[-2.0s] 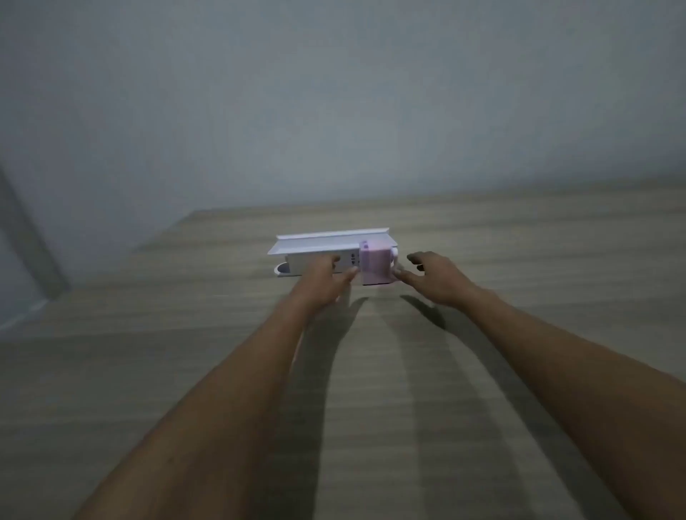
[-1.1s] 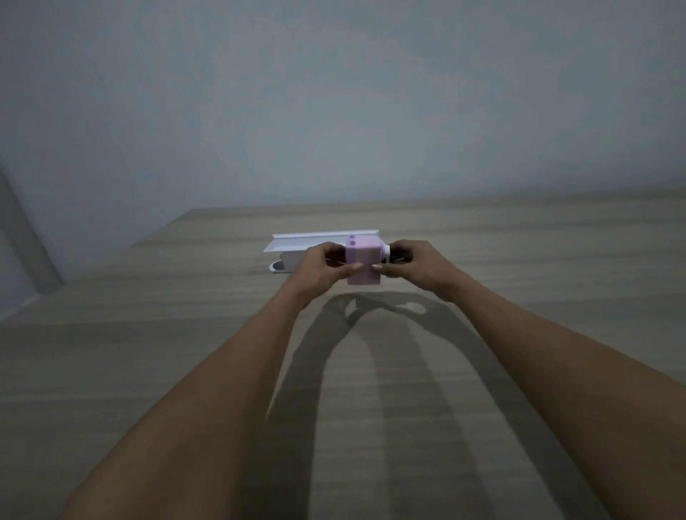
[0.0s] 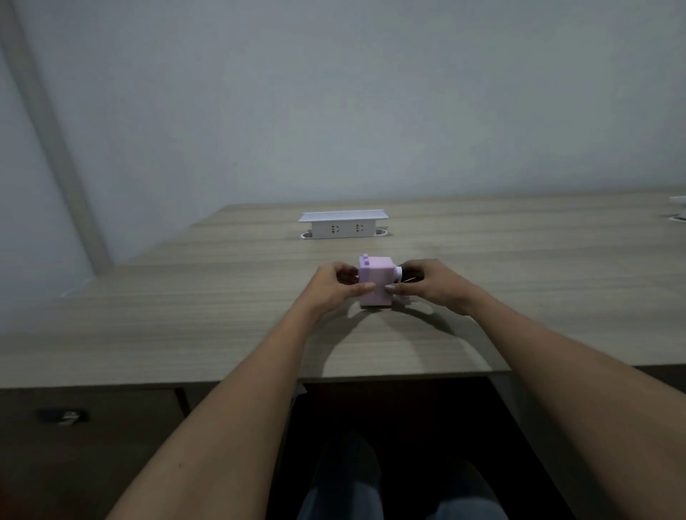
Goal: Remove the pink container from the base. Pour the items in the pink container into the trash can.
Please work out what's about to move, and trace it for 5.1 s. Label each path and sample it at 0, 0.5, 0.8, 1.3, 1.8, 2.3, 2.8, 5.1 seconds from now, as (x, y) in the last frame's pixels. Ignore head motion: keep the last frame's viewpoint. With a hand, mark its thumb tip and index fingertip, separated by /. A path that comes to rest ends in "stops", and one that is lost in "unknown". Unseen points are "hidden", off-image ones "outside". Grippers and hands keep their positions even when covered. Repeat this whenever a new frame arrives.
small translucent pink container: hidden hidden hidden (334, 284) (352, 225) (496, 204) outside outside
left hand: (370, 289)/(358, 276) (373, 302)/(362, 279) (367, 306)/(359, 282) (328, 297)/(320, 271) (345, 239)/(337, 214) (489, 217)/(478, 191) outside outside
right hand: (391, 291)/(392, 283) (390, 298)/(388, 286) (390, 296)/(387, 286) (388, 298)/(387, 283) (393, 233)/(396, 212) (518, 216)/(509, 202) outside unknown

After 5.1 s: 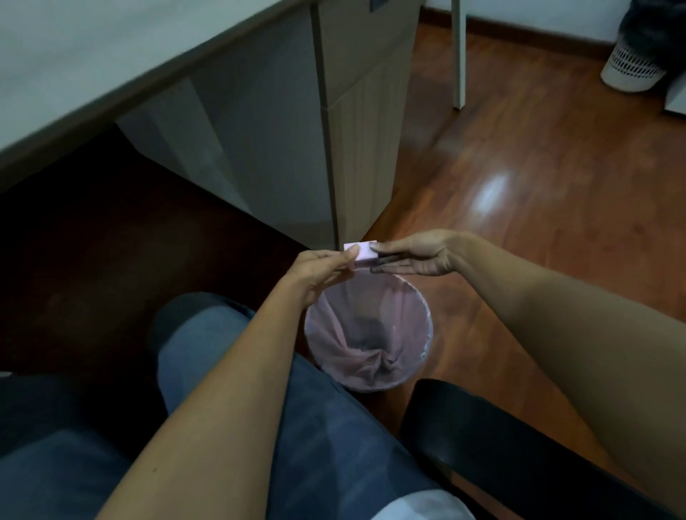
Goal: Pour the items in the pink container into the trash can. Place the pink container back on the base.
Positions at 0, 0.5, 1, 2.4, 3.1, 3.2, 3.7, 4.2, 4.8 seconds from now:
small translucent pink container: (361, 253) (348, 188) outside hidden outside outside outside hidden hidden
left hand: (357, 254)/(351, 263) (341, 215)/(331, 185) (301, 21)/outside unknown

